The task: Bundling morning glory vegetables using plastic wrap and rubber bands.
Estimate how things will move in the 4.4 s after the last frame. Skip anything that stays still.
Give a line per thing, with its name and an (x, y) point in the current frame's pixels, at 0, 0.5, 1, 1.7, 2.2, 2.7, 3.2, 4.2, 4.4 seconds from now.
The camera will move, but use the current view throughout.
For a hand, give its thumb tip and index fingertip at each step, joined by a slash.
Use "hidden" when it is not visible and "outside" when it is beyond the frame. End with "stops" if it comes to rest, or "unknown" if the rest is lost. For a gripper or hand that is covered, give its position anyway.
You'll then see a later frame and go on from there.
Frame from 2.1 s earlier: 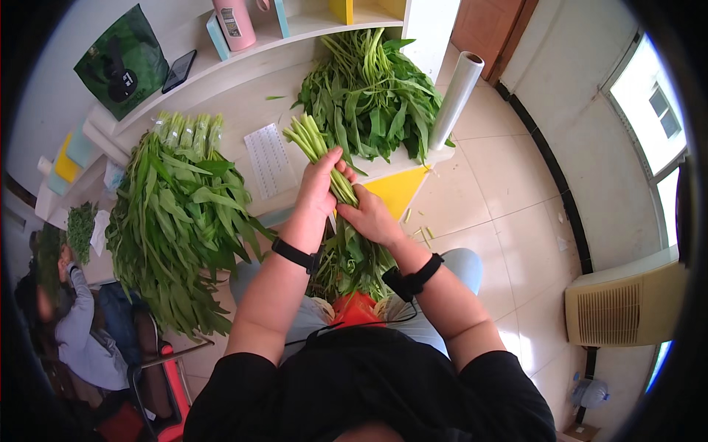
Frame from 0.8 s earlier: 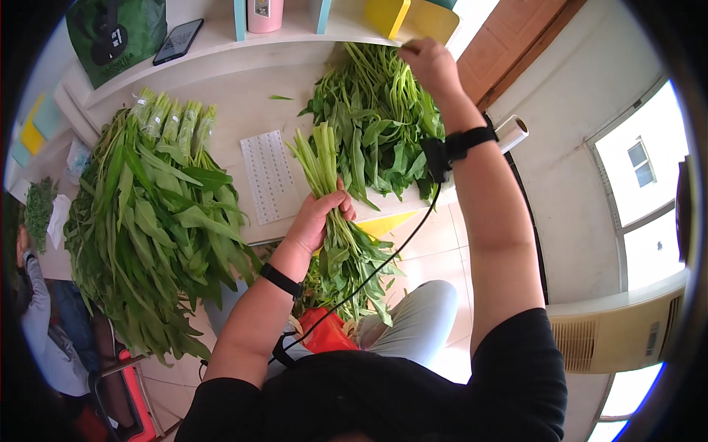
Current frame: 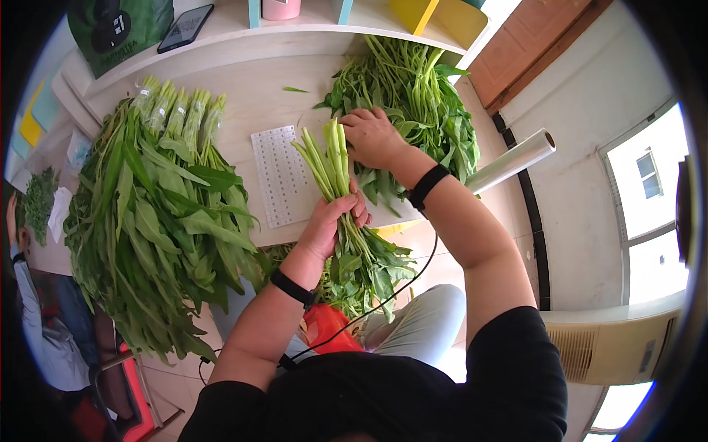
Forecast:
bunch of morning glory stalks: (347, 227) (356, 224) (361, 209) (351, 209) (390, 245) stops
roll of plastic wrap: (509, 164) (509, 164) (509, 164) (509, 164) (509, 164) (501, 161) (521, 286) (437, 350) (433, 334)
clear sheet of plastic wrap: hidden hidden hidden hidden hidden hidden hidden (400, 321) (396, 306)
white sheet of label stickers: (281, 175) (281, 175) (281, 175) (262, 174) (263, 180) stops
left hand: (355, 198)/(355, 191) (353, 181)/(356, 183) (348, 147)/(357, 147) (296, 191)/(298, 168) (317, 187)/(324, 162) (341, 183)/(326, 185) (436, 240)/(438, 229) (414, 283)/(405, 288) (398, 274)/(395, 283)
right hand: (350, 148)/(340, 131) (358, 143)/(357, 131) (342, 182)/(366, 136) (334, 172)/(343, 137) (405, 169)/(415, 152) (479, 161)/(503, 155) (523, 271)/(506, 223) (445, 332)/(416, 286) (419, 327)/(414, 274)

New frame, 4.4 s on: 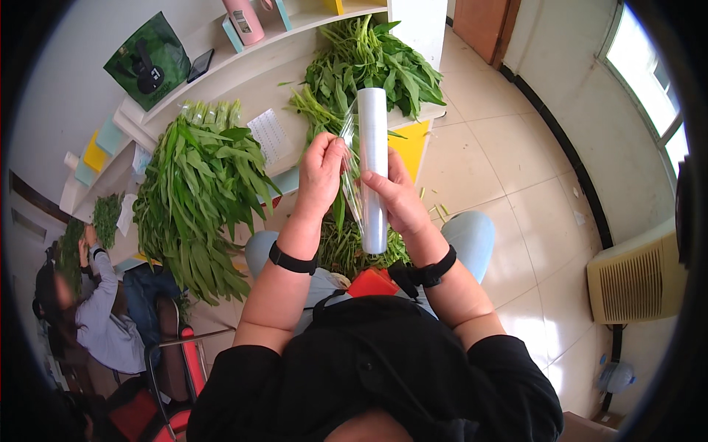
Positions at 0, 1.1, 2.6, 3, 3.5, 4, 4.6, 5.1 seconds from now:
roll of plastic wrap: (374, 171) (378, 186) (356, 148) (343, 154) (320, 156) (317, 161) (314, 154) (333, 121)
clear sheet of plastic wrap: (351, 168) (348, 177) (319, 164) (326, 175) hidden hidden hidden (330, 148)
left hand: (339, 139)/(344, 150) (327, 138)/(329, 145) (318, 165)/(335, 139) (348, 179)/(359, 173) (337, 167)/(340, 172) (349, 158)/(348, 170) (358, 160)/(366, 154) (369, 145)/(376, 152)
right hand: (367, 174)/(367, 148) (400, 176)/(367, 170) (368, 170)/(355, 135) (358, 173)/(337, 140) (334, 173)/(309, 142) (331, 171)/(301, 147) (327, 184)/(311, 146) (322, 140)/(315, 106)

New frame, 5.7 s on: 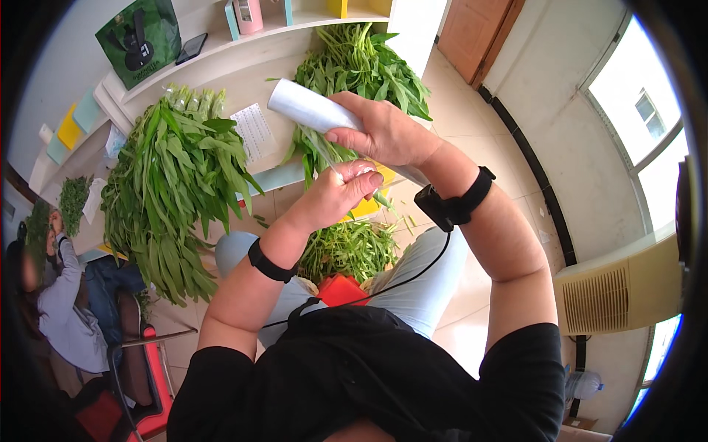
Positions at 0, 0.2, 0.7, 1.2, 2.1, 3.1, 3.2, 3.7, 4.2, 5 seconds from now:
roll of plastic wrap: (346, 126) (345, 130) (347, 133) (349, 136) (326, 126) (339, 144) (344, 148) (391, 152) (455, 89) (430, 80)
clear sheet of plastic wrap: (360, 168) (355, 170) (336, 185) (332, 171) (337, 188) (350, 185) (350, 189) (400, 218) (334, 231) (313, 196)
left hand: (378, 177)/(378, 185) (378, 180)/(377, 188) (379, 213)/(370, 214) (362, 195)/(353, 209) (360, 162)/(365, 148) (371, 186)/(367, 193) (367, 191)/(363, 196) (412, 248)/(398, 249) (358, 216)/(361, 226) (323, 172)/(334, 175)

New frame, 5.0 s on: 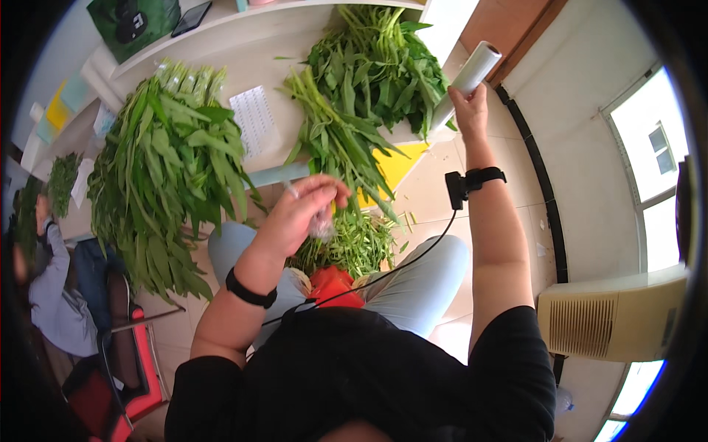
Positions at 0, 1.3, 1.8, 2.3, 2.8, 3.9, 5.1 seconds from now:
clear sheet of plastic wrap: (317, 215) (347, 188) (349, 195) (355, 198) (345, 193) (334, 200) (323, 199)
left hand: (332, 189)/(345, 192) (331, 178)/(334, 185) (323, 176)/(323, 179) (330, 197)/(333, 200) (294, 167)/(301, 178) (286, 172)/(293, 180) (255, 175)/(270, 181)
right hand: (449, 88)/(466, 82) (388, 170)/(375, 177) (391, 179)/(382, 186) (404, 177)/(388, 179) (393, 180)/(378, 184) (374, 192)/(367, 195) (382, 179)/(383, 179)

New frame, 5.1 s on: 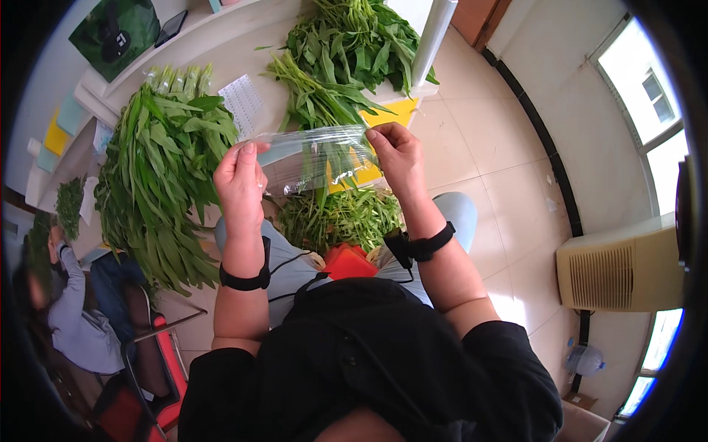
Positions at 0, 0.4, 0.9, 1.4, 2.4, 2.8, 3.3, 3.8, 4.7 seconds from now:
clear sheet of plastic wrap: (315, 158) (323, 158) (340, 156) (334, 159) (331, 159) (322, 159) (310, 166) (319, 160) (319, 162)
left hand: (248, 143)/(263, 148) (256, 140)/(271, 144) (269, 143)/(281, 140) (267, 138)/(277, 140) (258, 142)/(270, 146) (243, 144)/(255, 147) (223, 139)/(236, 142) (233, 139)/(245, 142) (239, 133)/(250, 133)
right hand: (370, 133)/(372, 134) (379, 136)/(376, 142) (393, 131)/(386, 135) (392, 135)/(388, 137) (390, 138)/(392, 138) (393, 130)/(398, 130) (378, 134)/(365, 142) (382, 134)/(376, 143) (380, 145)/(374, 155)

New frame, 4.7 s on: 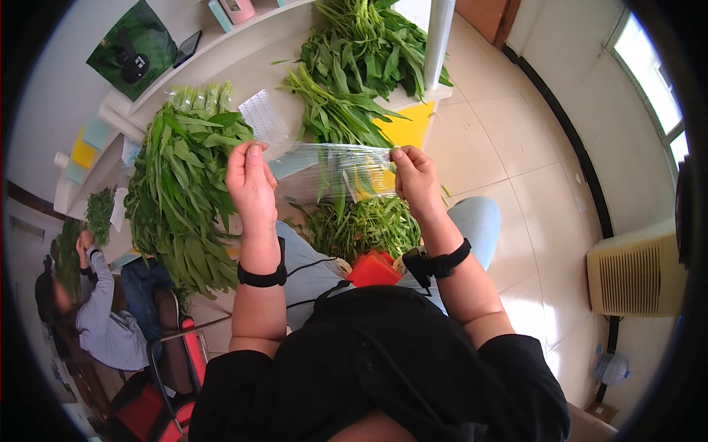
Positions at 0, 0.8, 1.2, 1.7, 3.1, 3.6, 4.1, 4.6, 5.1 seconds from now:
bunch of morning glory stalks: (331, 115) (331, 115) (331, 115) (329, 125) (318, 129) (315, 132) (336, 139) (384, 140) (441, 195)
clear sheet of plastic wrap: (332, 170) (357, 158) (413, 114) (470, 110) (496, 144) (506, 149) (493, 153) (483, 158) (507, 176)
left hand: (253, 147)/(263, 146) (285, 143)/(296, 146) (287, 97)/(295, 104) (310, 76)/(298, 95) (306, 89)/(298, 90) (301, 84)/(297, 86) (334, 94)/(336, 81) (400, 109)/(394, 94) (437, 157)/(433, 156)
right hand: (392, 151)/(387, 161) (430, 126)/(419, 136) (501, 82)/(486, 88) (529, 108)/(515, 115) (546, 142)/(532, 148) (547, 142)/(534, 147) (535, 139)/(520, 145) (532, 149)/(515, 156) (564, 168)/(547, 170)

